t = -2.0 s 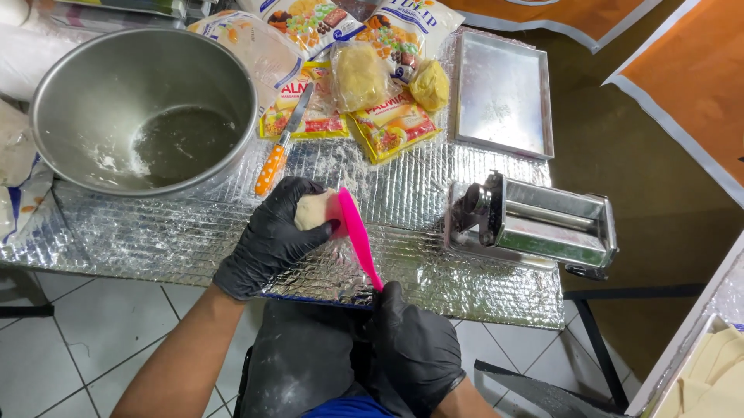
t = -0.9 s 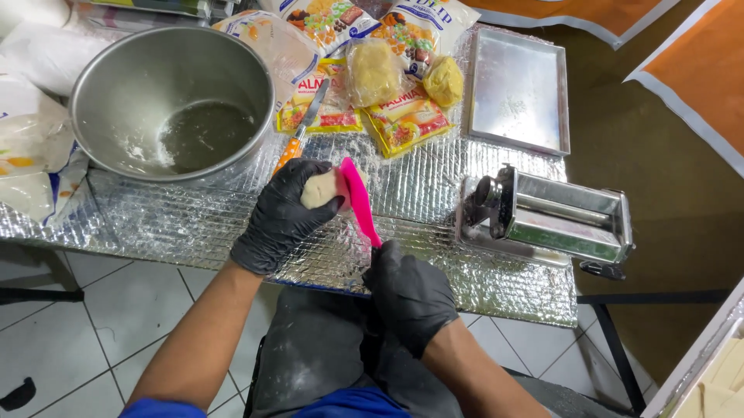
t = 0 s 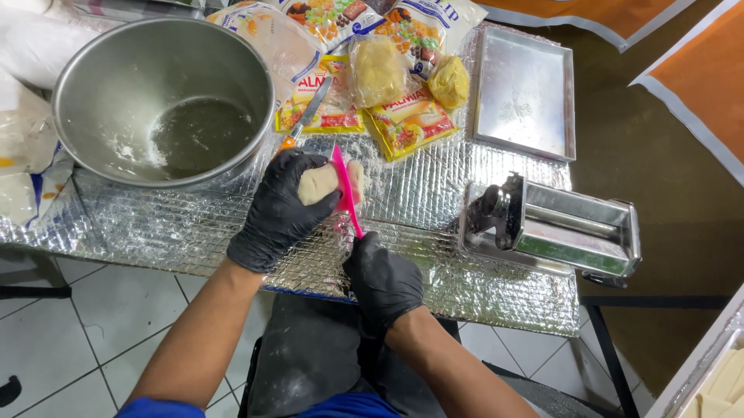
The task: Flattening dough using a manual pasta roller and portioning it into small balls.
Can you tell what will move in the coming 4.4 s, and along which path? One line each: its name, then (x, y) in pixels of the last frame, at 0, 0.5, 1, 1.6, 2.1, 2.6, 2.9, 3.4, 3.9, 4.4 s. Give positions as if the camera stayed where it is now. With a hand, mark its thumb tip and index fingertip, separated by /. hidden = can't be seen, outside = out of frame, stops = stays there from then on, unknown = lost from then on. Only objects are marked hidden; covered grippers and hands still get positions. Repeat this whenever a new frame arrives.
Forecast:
pink plastic spatula: (350, 203) (372, 226) (356, 212) (388, 208) (431, 214) (439, 204) (422, 208) (325, 84) (322, 97) (322, 97)
large lump of pale dough: (317, 183) (317, 187) (315, 179) (321, 208) (188, 90) (174, 134) (168, 154) stops
small piece of pale dough: (356, 181) (356, 181) (356, 181) (356, 181) (356, 181) (356, 181) (356, 181) (356, 181) (394, 190) hidden
left hand: (348, 207)/(329, 156) (340, 199)/(326, 176) (335, 184)/(321, 170) (343, 238)/(320, 187) (223, 114)/(148, 61) (210, 99)/(156, 68) (384, 271)/(377, 254) (320, 121)/(314, 122) (404, 206)/(399, 169) (420, 157)/(425, 146)
right hand: (345, 262)/(375, 239) (375, 288)/(395, 275) (364, 270)/(376, 251) (389, 248)/(394, 251) (421, 269)/(440, 253) (430, 264)/(442, 248) (428, 272)/(418, 264) (388, 255)/(398, 239) (410, 253)/(399, 242) (411, 115)/(403, 119)

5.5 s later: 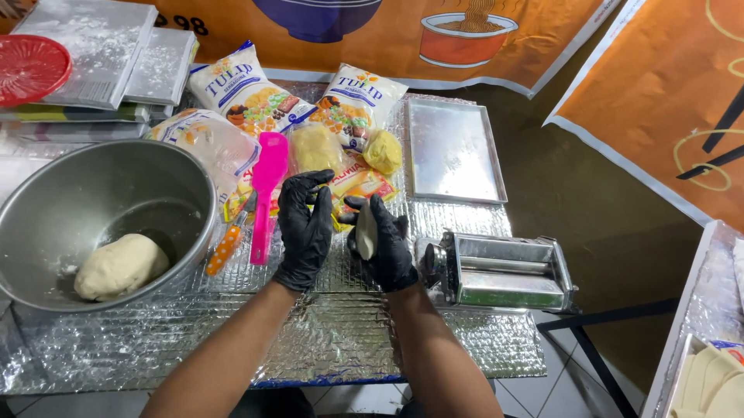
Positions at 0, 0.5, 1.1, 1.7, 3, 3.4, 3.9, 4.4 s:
small piece of pale dough: (366, 231) (360, 240) (363, 210) (363, 226) (372, 229) (361, 221) (363, 244) (357, 237)
left hand: (325, 184)/(331, 172) (351, 212)/(352, 199) (369, 240)/(377, 222) (359, 231)/(351, 219) (322, 197)/(324, 188) stops
right hand: (368, 196)/(343, 198) (365, 188)/(362, 205) (377, 197)/(359, 188) (371, 198)/(355, 195) (357, 203)/(361, 215) (364, 202)/(353, 188) (364, 203)/(358, 225) (353, 213)/(350, 202)

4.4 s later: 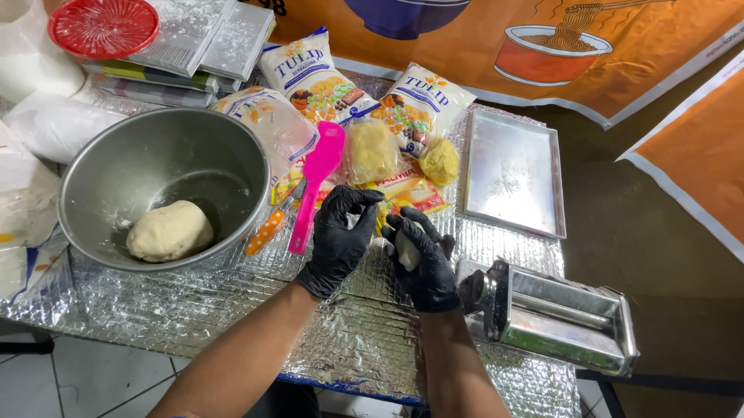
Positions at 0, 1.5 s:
right hand: (405, 221)/(402, 209) (436, 213)/(406, 214)

